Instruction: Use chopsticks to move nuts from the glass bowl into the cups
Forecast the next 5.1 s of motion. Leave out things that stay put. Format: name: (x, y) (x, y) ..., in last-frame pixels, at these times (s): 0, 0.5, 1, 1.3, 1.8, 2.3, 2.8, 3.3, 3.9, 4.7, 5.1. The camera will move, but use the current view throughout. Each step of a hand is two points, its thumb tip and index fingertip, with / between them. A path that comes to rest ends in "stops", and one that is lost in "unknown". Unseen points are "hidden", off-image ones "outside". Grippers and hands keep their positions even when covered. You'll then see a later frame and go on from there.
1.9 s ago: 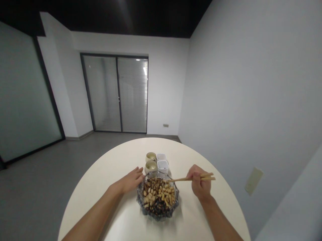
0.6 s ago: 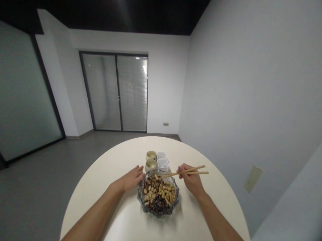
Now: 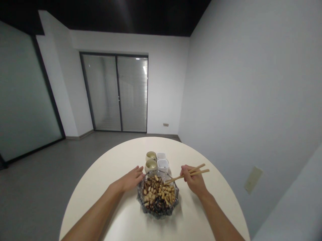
pair of wooden chopsticks: (186, 175) (186, 172) (185, 172) (182, 172) (184, 172) (181, 173) (181, 172) (177, 173) stops
right hand: (182, 166)/(182, 177) (182, 164)/(178, 174) (181, 165)/(177, 172) (178, 165)/(176, 173) (179, 165)/(176, 172) (177, 167)/(176, 175) (177, 167)/(175, 176) (174, 169)/(175, 176) (174, 169)/(174, 172) (183, 161)/(179, 171) (185, 161)/(180, 171)

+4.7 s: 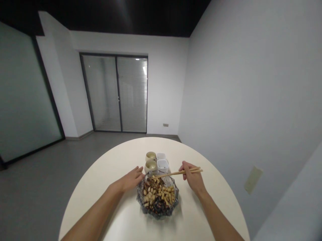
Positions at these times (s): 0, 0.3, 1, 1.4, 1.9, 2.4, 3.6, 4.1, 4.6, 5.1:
pair of wooden chopsticks: (178, 173) (178, 173) (181, 169) (181, 169) (181, 168) (182, 166) (183, 164) (183, 163) (183, 163) (183, 166)
pale nut: (154, 177) (154, 177) (153, 171) (153, 172) (154, 170) (155, 164) (160, 158) (162, 157) hidden hidden
right hand: (183, 161)/(179, 171) (185, 161)/(180, 171) (191, 159)/(184, 168) (192, 159)/(185, 168) (193, 158)/(185, 167) (193, 158)/(185, 166) (191, 158)/(184, 162) (190, 158)/(183, 161) (189, 158)/(183, 161) (189, 160)/(186, 166)

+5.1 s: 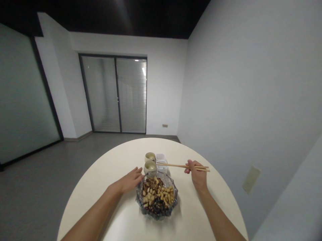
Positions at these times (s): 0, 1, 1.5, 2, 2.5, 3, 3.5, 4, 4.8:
pair of wooden chopsticks: (183, 166) (182, 171) (180, 173) (179, 172) (177, 173) (176, 172) (177, 171) stops
pale nut: (156, 181) (156, 181) (156, 181) (157, 179) (154, 177) stops
right hand: (189, 160)/(185, 166) (184, 162)/(187, 171) (181, 165)/(184, 172) (181, 164)/(182, 168) (180, 164)/(178, 171) (179, 163)/(178, 172) (180, 161)/(177, 170) (179, 162)/(181, 172) (181, 161)/(180, 169)

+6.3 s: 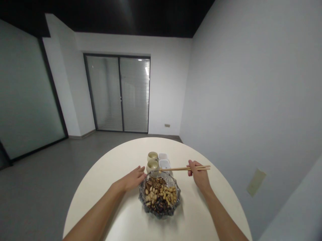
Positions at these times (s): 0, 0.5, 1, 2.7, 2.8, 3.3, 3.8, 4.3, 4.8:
pale nut: (160, 171) (160, 172) (160, 170) (162, 165) (163, 164) (164, 159) (165, 158) stops
right hand: (189, 160)/(187, 169) (190, 161)/(188, 169) (190, 160)/(188, 168) (195, 161)/(193, 172) (195, 161)/(193, 172) (194, 160)/(191, 167) (193, 161)/(190, 166) stops

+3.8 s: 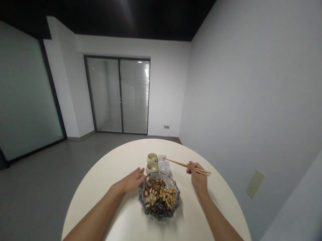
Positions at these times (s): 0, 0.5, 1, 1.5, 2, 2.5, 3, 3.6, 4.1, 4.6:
pair of wooden chopsticks: (187, 166) (186, 165) (186, 166) (186, 166) (186, 166) (183, 173) (176, 175) (177, 175) (179, 173) (184, 170)
small dark nut: hidden hidden hidden hidden hidden hidden hidden (152, 179) (154, 177) (158, 172)
right hand: (190, 161)/(187, 167) (189, 162)/(186, 168) (187, 162)/(186, 168) (187, 162)/(186, 169) (188, 162)/(186, 168) (190, 163)/(185, 171) (181, 167)/(177, 174) (182, 166)/(178, 173) (185, 165)/(182, 172) (190, 162)/(186, 169)

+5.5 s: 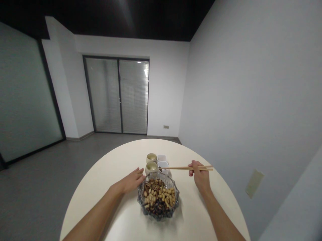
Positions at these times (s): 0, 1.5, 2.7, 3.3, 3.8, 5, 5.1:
pair of wooden chopsticks: (186, 168) (188, 167) (188, 168) (178, 175) stops
right hand: (193, 160)/(188, 167) (193, 160)/(189, 165) (193, 161)/(188, 167) (183, 166)/(179, 173) (180, 168)/(179, 175) stops

